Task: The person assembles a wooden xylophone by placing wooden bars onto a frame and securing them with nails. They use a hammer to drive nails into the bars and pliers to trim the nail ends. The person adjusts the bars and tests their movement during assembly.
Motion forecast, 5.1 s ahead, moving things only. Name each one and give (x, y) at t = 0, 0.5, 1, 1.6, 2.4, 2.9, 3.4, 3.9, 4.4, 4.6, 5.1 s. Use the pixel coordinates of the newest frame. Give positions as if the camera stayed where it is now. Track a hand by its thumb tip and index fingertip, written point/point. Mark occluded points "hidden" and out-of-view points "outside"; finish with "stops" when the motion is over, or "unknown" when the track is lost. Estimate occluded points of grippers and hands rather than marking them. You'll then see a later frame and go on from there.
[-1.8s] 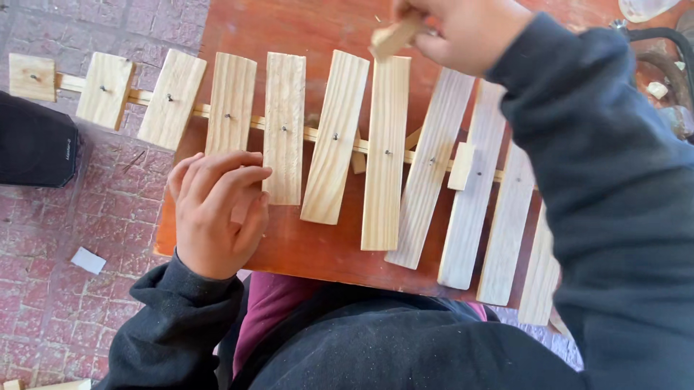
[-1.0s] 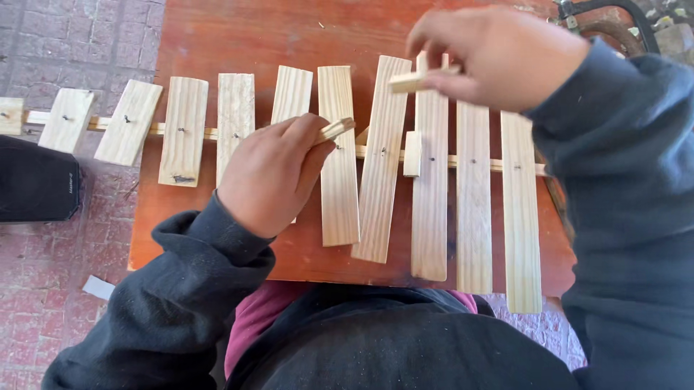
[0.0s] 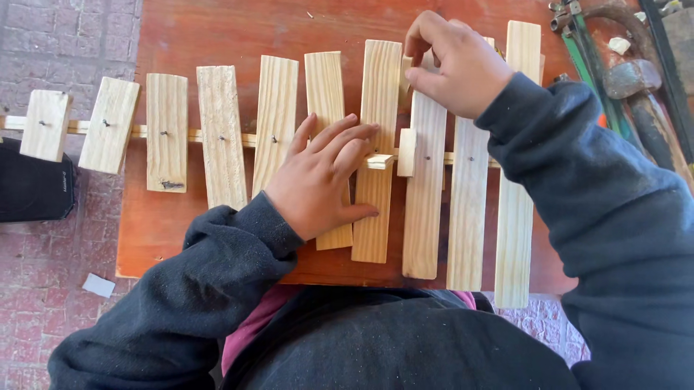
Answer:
heavy hammer with wooden handle: (647, 114) (647, 114) (647, 114) (647, 114) (647, 114) (647, 114) (647, 114) (647, 114) (639, 109) (635, 100) (690, 92)
small wooden block: (380, 161) (380, 161) (380, 161) (380, 161) (380, 161) (380, 161) (538, 236) (563, 209) stops
left hand: (375, 214)/(373, 136) (378, 213)/(368, 146) (377, 212)/(371, 143) (378, 211)/(366, 150) (372, 213)/(365, 156) (366, 184)/(365, 160) (425, 240)/(435, 195) (386, 186)/(399, 109) stops
right hand: (412, 73)/(416, 58) (400, 110)/(408, 102) (396, 107)/(411, 109) (397, 160)/(411, 124) (394, 177)/(400, 123) (401, 181)/(407, 127) (553, 249)/(564, 250) (563, 232)/(568, 228) (647, 144)/(681, 121) (626, 115)/(665, 97) (664, 94)/outside

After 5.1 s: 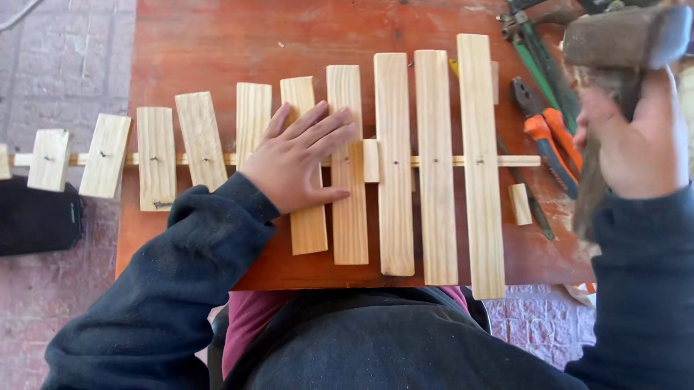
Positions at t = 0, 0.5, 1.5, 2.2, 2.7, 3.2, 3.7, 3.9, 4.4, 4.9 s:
heavy hammer with wooden handle: (615, 87) (462, 141) (414, 144) (389, 151) (388, 140) (382, 141) (370, 142) (370, 149) (371, 146) (418, 145)
left hand: (347, 195)/(353, 121) (345, 197)/(351, 123) (343, 197)/(341, 119) (344, 198)/(341, 119) (346, 198)/(340, 119) (343, 200)/(337, 119) (343, 201)/(329, 104) (343, 203)/(329, 104) (343, 204)/(329, 105) (342, 203)/(336, 110)
right hand: (581, 91)/(607, 68) (440, 162)/(448, 142) (394, 161)/(412, 140) (369, 172)/(384, 148) (369, 165)/(387, 138) (364, 166)/(385, 143) (349, 167)/(376, 150) (350, 174)/(375, 149) (354, 169)/(380, 148) (402, 172)/(418, 155)

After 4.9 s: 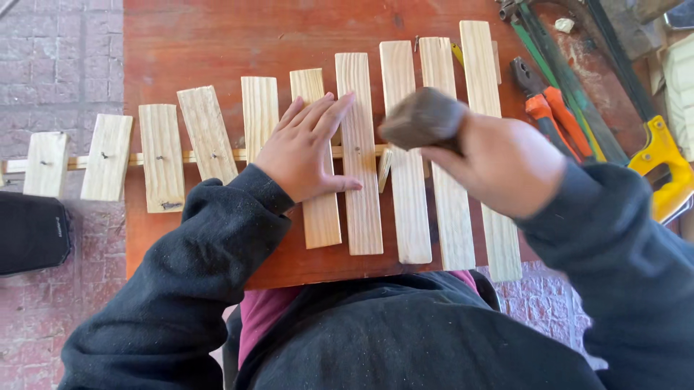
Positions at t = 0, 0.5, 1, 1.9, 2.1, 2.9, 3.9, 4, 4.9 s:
heavy hammer with wooden handle: (434, 128) (564, 183) (548, 179) (562, 182) (561, 181) (605, 195) (589, 185) (588, 186) (581, 183)
small wooden block: (385, 170) (385, 170) (385, 170) (386, 168) (387, 165) (285, 40) hidden hidden (265, 23)
left hand: (360, 190)/(351, 96) (362, 188)/(359, 110) (361, 190)/(358, 111) (385, 180)/(393, 136) (384, 180)/(387, 148) (292, 50)/(299, 28) (324, 210)/(307, 121) stops
right hand: (426, 153)/(438, 137) (547, 182)/(547, 190) (531, 179)/(537, 170) (547, 186)/(564, 170) (547, 185)/(565, 167) (590, 199)/(616, 197) (564, 197)/(601, 185) (562, 197)/(600, 186) (561, 193)/(582, 194)

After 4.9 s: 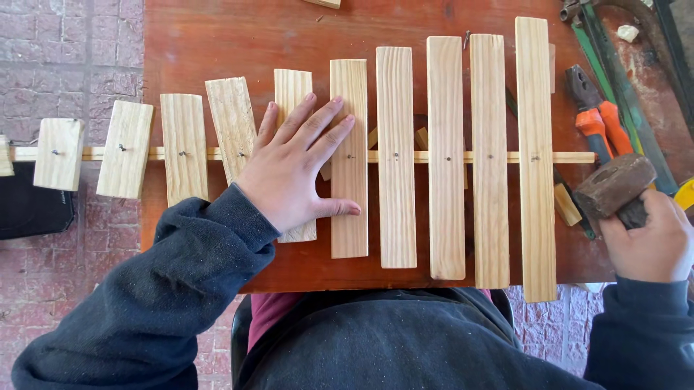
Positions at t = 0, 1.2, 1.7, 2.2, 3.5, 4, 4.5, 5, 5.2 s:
heavy hammer with wooden handle: (627, 204) (685, 235) (412, 170) (379, 151) (372, 149) (539, 166) (648, 212) (646, 211) (633, 212)
left hand: (359, 214)/(352, 117) (357, 214)/(349, 117) (354, 215)/(347, 120) (354, 214)/(345, 120) (353, 216)/(343, 118) (355, 213)/(344, 117) (355, 209)/(357, 146) (354, 221)/(355, 153) (350, 214)/(349, 153)
right hand: (602, 211)/(626, 215) (656, 195)/(643, 218) (408, 199)/(428, 164) (364, 181)/(394, 140) (353, 175)/(387, 135) (511, 194)/(535, 172) (628, 203)/(638, 194) (625, 204)/(647, 205) (604, 211)/(643, 211)

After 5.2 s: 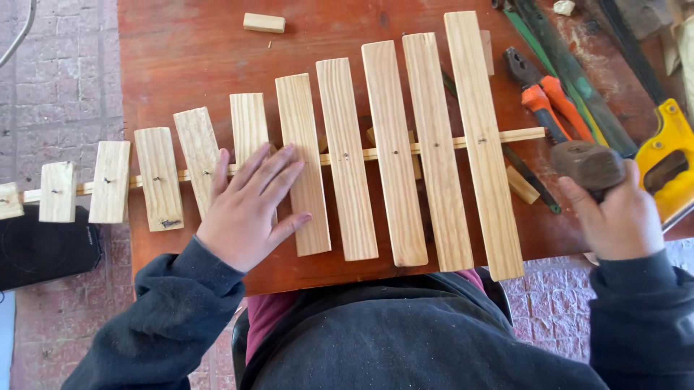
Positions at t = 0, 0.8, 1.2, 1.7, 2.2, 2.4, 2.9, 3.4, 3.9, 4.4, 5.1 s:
wooden xylophone assembly: (253, 166) (253, 166) (253, 166) (251, 168) (279, 158) (274, 156) (282, 153) (282, 153) (282, 153) (268, 156) (267, 162)
heavy hammer with wooden handle: (594, 179) (601, 196) (610, 196) (603, 200) (597, 204) stops
orange-handled pliers: (543, 95) (543, 95) (543, 95) (543, 95) (543, 95) (543, 95) (543, 95) (545, 94) (549, 78) stops
left hand: (308, 212)/(299, 157) (252, 201)/(239, 144) (257, 216)/(243, 149) (262, 209)/(240, 148) (289, 195)/(268, 128) (285, 189)/(266, 125) (288, 181)/(275, 128) (287, 180)/(275, 129) (289, 179)/(273, 129) (273, 181)/(261, 133) (236, 131)/(222, 91)
right hand: (564, 181)/(605, 176) (594, 215)/(618, 185) (597, 207)/(618, 191) (516, 132)/(505, 107) (549, 132)/(548, 116) (540, 139)/(538, 123) (564, 135)/(551, 106) (534, 108)/(556, 79) (533, 89)/(553, 44) (526, 114)/(516, 111) (527, 146)/(540, 142)

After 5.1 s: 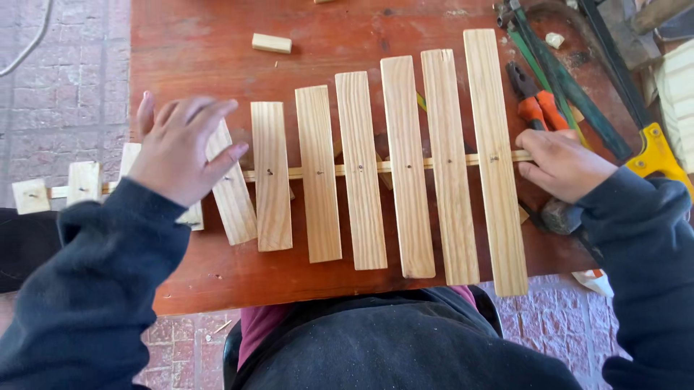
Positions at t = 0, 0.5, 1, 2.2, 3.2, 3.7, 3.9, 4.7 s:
wooden xylophone assembly: (270, 173) (268, 187) (253, 236) (208, 284) (191, 284) (163, 84) outside (232, 116)
left hand: (244, 143)/(232, 105) (244, 137)/(231, 140) (181, 216)/(208, 217) (92, 271)/(208, 255) (86, 314)/(177, 255) (58, 113)/(118, 59) (52, 25)/outside (224, 148)/(202, 132)
right hand: (518, 167)/(530, 163) (525, 158)/(527, 146) (520, 134)/(522, 122) (405, 53)/(397, 47) (331, 358)/(303, 324) (253, 364)/(227, 325) (268, 351)/(235, 311) (466, 193)/(465, 149)

